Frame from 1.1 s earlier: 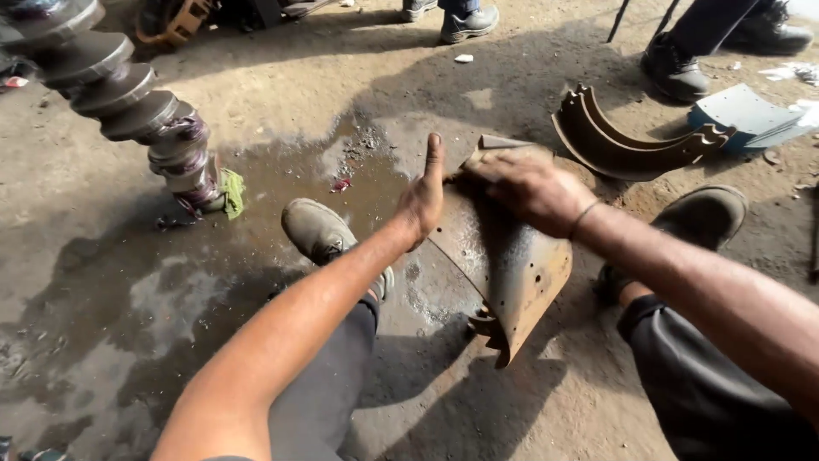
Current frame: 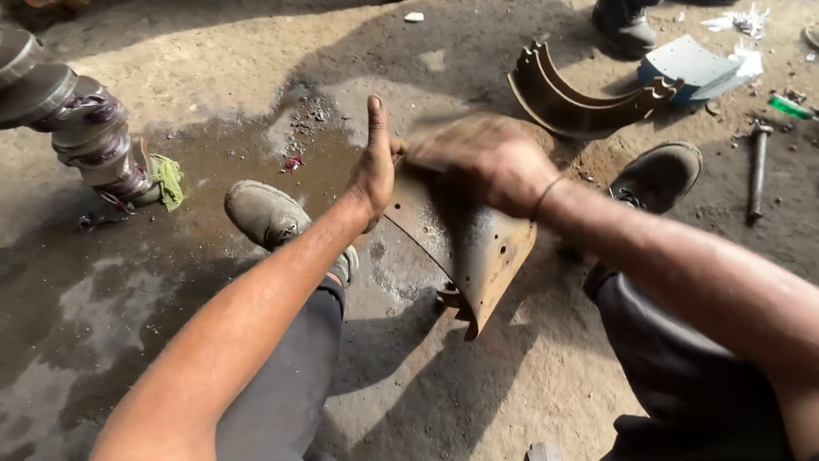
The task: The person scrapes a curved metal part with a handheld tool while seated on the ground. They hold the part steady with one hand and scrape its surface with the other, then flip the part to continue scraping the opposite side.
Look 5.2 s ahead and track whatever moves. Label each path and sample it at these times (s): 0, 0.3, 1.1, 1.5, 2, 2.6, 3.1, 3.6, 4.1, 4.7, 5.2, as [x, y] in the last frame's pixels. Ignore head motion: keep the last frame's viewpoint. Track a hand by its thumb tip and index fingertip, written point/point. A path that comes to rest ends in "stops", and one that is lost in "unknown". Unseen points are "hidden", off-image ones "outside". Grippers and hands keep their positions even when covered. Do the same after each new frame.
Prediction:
rusty curved metal brake shoe: [467, 228] [458, 230] [455, 228] [456, 208] [471, 172] [497, 182] [504, 189] [497, 183] outside [797, 274] [773, 270]
flat brown scraping block: [448, 145] [449, 142] [452, 138] [427, 194] [491, 110] [524, 129] [524, 146] [526, 127] outside outside outside
left hand: [374, 109]/[378, 103] [372, 110]/[373, 106] [364, 107]/[368, 101] [361, 101]/[380, 110] [375, 78]/[386, 92] [435, 133]/[409, 127] [367, 167]/[364, 211] [415, 148]/[397, 149] [552, 35]/outside [682, 181]/[659, 168] [460, 294]/[453, 272]
right hand: [453, 171]/[424, 148] [468, 175]/[434, 147] [469, 167]/[433, 144] [477, 195]/[410, 181] [507, 136]/[466, 116] [512, 150]/[513, 152] [506, 169]/[507, 170] [505, 153]/[508, 156] outside outside outside

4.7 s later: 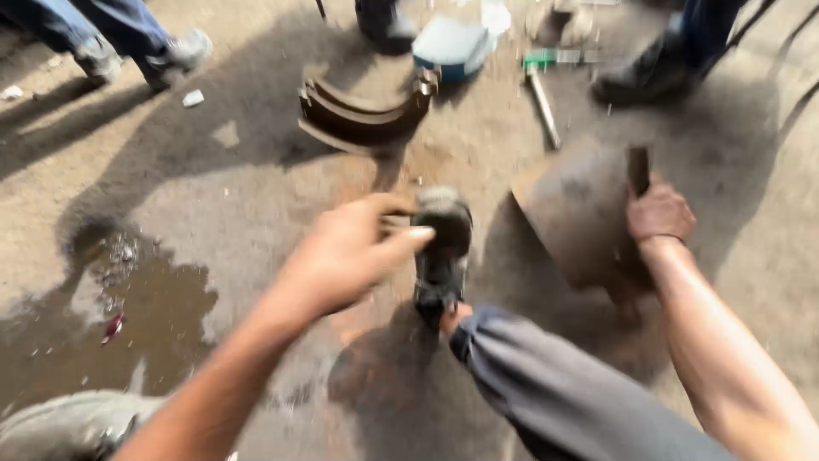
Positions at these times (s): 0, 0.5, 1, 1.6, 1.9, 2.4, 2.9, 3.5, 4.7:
rusty curved metal brake shoe: [589, 220] [576, 214] [598, 154] stops
flat brown scraping block: [639, 173] [621, 160] [434, 104] [362, 154] [339, 185] [359, 243] [434, 113] [426, 119] [417, 145]
left hand: [422, 235]/[409, 214] [282, 459]/[281, 416] outside/[268, 456] outside/[272, 459] outside/[267, 450] outside/[267, 453] [273, 458]/[276, 418] [302, 256]/[284, 240] [278, 226]/[236, 215]
right hand: [627, 175]/[647, 176] [633, 187]/[632, 166] [453, 134]/[457, 127] [384, 164]/[383, 160] [365, 185]/[367, 186] [368, 250]/[357, 229] [415, 123]/[432, 134] [410, 129]/[431, 127] [417, 156]/[426, 167]

